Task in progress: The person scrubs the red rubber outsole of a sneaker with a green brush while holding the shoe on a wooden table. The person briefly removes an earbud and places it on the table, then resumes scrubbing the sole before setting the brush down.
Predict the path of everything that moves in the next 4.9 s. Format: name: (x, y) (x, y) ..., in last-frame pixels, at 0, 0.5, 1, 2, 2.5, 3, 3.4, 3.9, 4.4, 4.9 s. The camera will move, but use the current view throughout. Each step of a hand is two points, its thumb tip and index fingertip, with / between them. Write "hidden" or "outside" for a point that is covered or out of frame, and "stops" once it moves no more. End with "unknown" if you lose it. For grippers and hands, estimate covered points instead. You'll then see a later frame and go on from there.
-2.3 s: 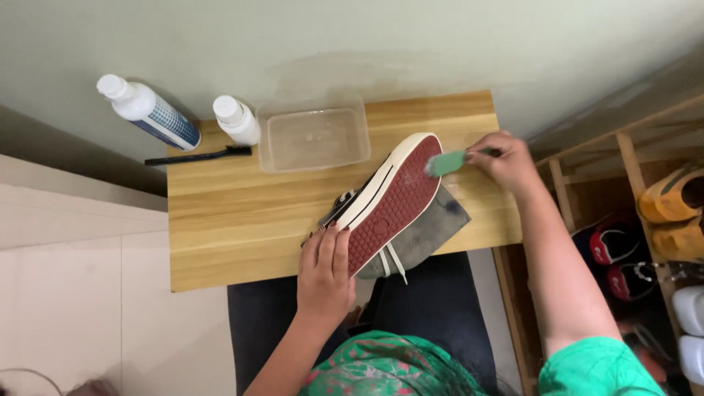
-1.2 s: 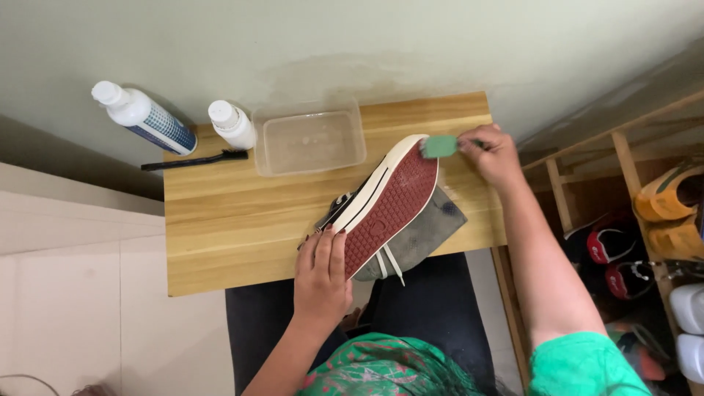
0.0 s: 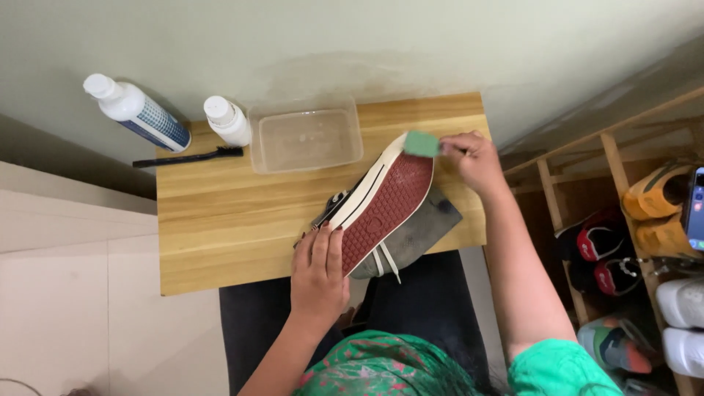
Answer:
green brush: (437, 146) (431, 150) (429, 152) (439, 167) (453, 174) (443, 179) (425, 188) (418, 204) (440, 195) (441, 191)
right hand: (445, 150)/(439, 143) (443, 153)/(438, 145) (443, 156)/(438, 148) (451, 172)/(447, 167) (455, 184)/(455, 178) (444, 185)/(449, 186) (433, 191)/(442, 188) (435, 198)/(453, 190) (451, 194)/(475, 185) (445, 196)/(466, 184)

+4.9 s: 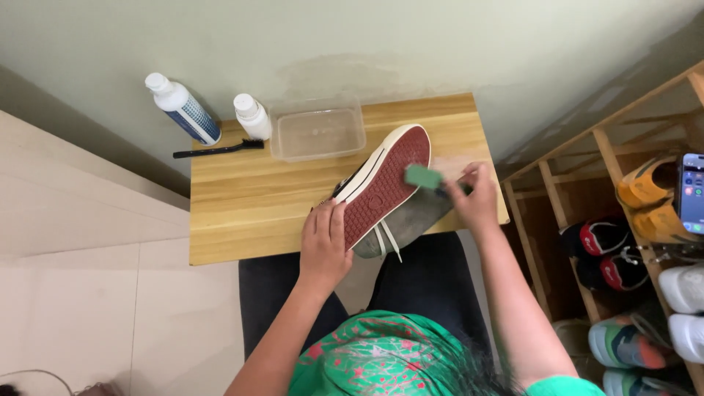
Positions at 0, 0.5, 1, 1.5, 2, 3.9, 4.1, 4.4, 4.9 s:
green brush: (439, 181) (439, 183) (428, 191) (436, 178) (449, 169) (436, 183) stops
right hand: (443, 186)/(462, 175) (442, 185)/(462, 172) (434, 191)/(450, 177) (438, 181)/(449, 177) (453, 176)/(460, 175) (439, 195)/(442, 189) stops

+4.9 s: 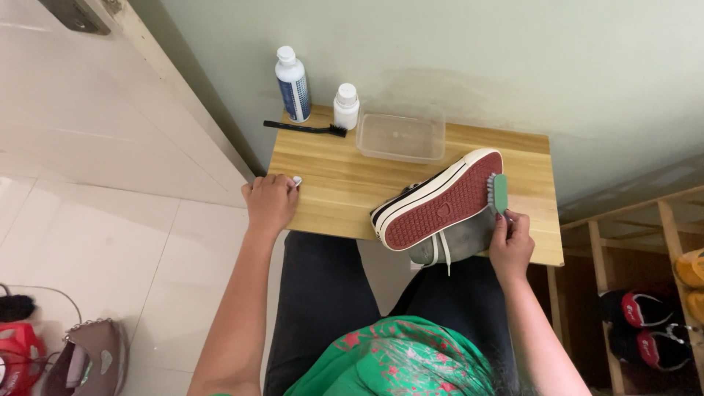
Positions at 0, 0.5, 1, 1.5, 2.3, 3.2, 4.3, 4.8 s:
green brush: (502, 206) (502, 206) (504, 199) (515, 189) (515, 177) (524, 180) stops
left hand: (295, 191)/(290, 191) (297, 192)/(291, 189) (350, 220)/(348, 201) (415, 250)/(420, 202) (424, 240)/(422, 203) (421, 239)/(421, 208) (431, 238)/(425, 203) (430, 238)/(424, 202)
right hand: (502, 218)/(506, 214) (503, 218)/(507, 214) (499, 214)/(501, 207) (505, 205)/(503, 202) (494, 194)/(493, 191) (507, 197)/(506, 204) (503, 199)/(500, 197) (502, 202)/(501, 200)

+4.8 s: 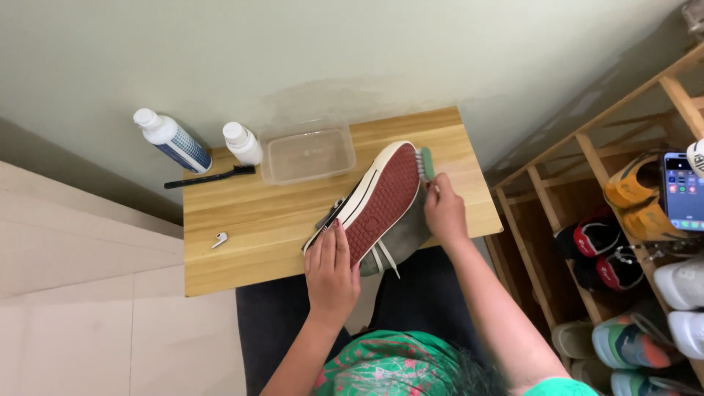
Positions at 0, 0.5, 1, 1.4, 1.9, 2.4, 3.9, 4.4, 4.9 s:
smartphone: (683, 192) (683, 192) (683, 192) (683, 192) (683, 192) (683, 192) hidden hidden (669, 190)
right hand: (428, 190)/(427, 187) (429, 193)/(430, 187) (436, 201)/(436, 181) (429, 182)/(428, 164) (431, 186)/(428, 165) (438, 194)/(437, 174) unknown

